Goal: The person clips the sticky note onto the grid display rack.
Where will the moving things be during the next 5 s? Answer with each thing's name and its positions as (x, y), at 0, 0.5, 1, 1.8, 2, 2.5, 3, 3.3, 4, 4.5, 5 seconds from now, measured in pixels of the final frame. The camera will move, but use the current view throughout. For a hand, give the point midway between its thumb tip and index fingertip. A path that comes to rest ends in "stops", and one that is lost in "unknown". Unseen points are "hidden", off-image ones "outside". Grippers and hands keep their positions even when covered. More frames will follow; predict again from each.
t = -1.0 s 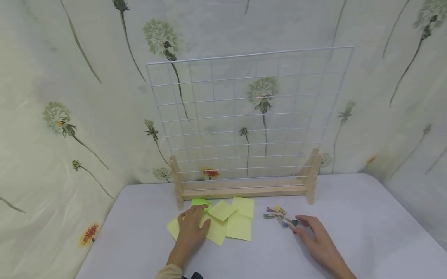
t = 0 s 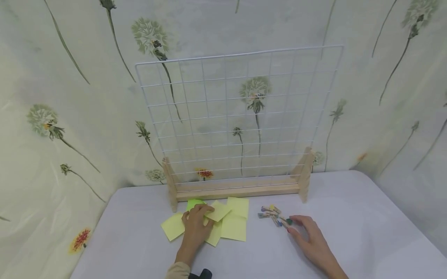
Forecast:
yellow sticky note: (218, 211) (217, 209) (212, 206) (211, 202) (210, 202) (208, 203) (205, 202) (205, 202) (206, 198) (204, 189) (200, 176)
left hand: (221, 213) (221, 211) (216, 203) (213, 201) (212, 201) (209, 199) (208, 198) (208, 198) (208, 194) (207, 185) (203, 173)

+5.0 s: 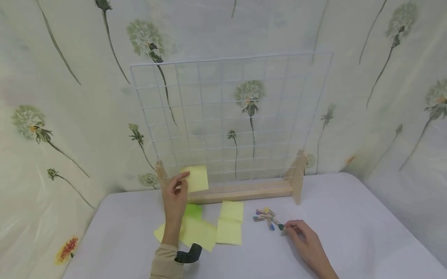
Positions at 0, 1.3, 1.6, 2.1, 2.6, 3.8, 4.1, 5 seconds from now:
yellow sticky note: (196, 178) (193, 155) (195, 150) (190, 140) (190, 135) (187, 134) (185, 130) (186, 122)
wooden clip with red heart: (285, 230) (287, 225) (284, 222) (278, 203) (270, 188) (256, 162) (251, 157) (237, 146)
left hand: (198, 176) (196, 159) (199, 155) (195, 145) (195, 142) (190, 135) (189, 133) (189, 126)
right hand: (292, 222) (295, 216) (292, 216) (286, 198) (277, 185) (263, 160) (258, 156) (244, 144)

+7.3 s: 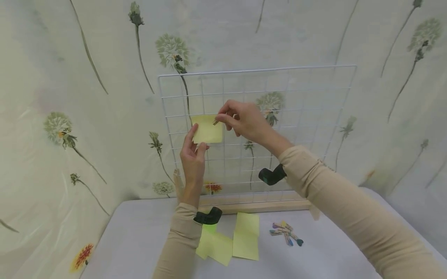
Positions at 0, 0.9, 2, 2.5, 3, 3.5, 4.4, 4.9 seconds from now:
wooden clip with red heart: (217, 120) (214, 114) (213, 113) stops
left hand: (210, 134) (210, 133) (210, 134) (211, 134) (211, 135) (206, 140) (208, 148) (210, 151)
right hand: (226, 121) (223, 113) (221, 114) (219, 113) (218, 111) (223, 111) (253, 125) (261, 137)

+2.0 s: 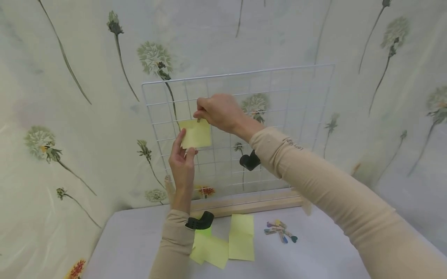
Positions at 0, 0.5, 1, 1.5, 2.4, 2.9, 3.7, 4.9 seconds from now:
left hand: (198, 138) (198, 138) (199, 139) (194, 144) (196, 152) (199, 155) (206, 166) (229, 203)
right hand: (207, 117) (206, 117) (204, 115) (209, 115) (239, 127) (248, 139) (260, 162) (269, 188)

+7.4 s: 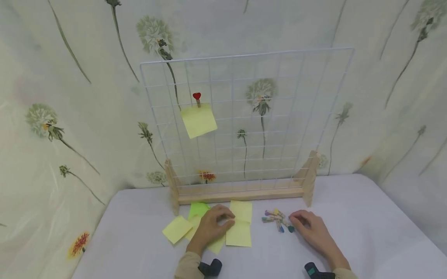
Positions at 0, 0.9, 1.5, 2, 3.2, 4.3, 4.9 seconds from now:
yellow sticky note: (239, 233) (238, 233) (235, 228) (232, 222) (221, 214) (219, 205) (212, 188)
wooden clip with green heart: (288, 226) (288, 226) (288, 226) (289, 226) (289, 222) (296, 215) (294, 212)
left hand: (242, 217) (243, 220) (240, 213) (236, 206) (228, 201) (224, 190) (217, 175)
right hand: (296, 214) (296, 214) (296, 214) (294, 218) (295, 216) (302, 208) (303, 208)

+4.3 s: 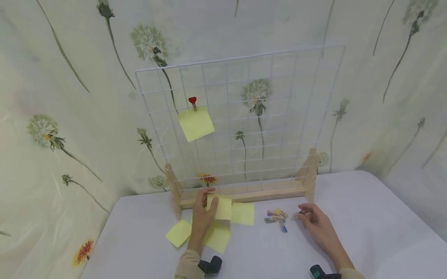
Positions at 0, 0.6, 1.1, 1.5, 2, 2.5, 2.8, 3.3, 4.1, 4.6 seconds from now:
yellow sticky note: (220, 207) (213, 190) (208, 178) (203, 174) (200, 168) (202, 165) (204, 165) (202, 158) stops
wooden clip with green heart: (298, 215) (296, 211) (294, 205) (280, 191) (262, 182) (250, 170) (245, 166) (236, 161) (226, 151) (215, 150)
left hand: (225, 192) (216, 178) (209, 167) (205, 163) (201, 164) (203, 163) (204, 162) (204, 160) (205, 162) (207, 165)
right hand: (304, 207) (305, 207) (302, 201) (289, 187) (269, 180) (258, 169) (254, 164) (245, 158) (234, 149) (225, 148)

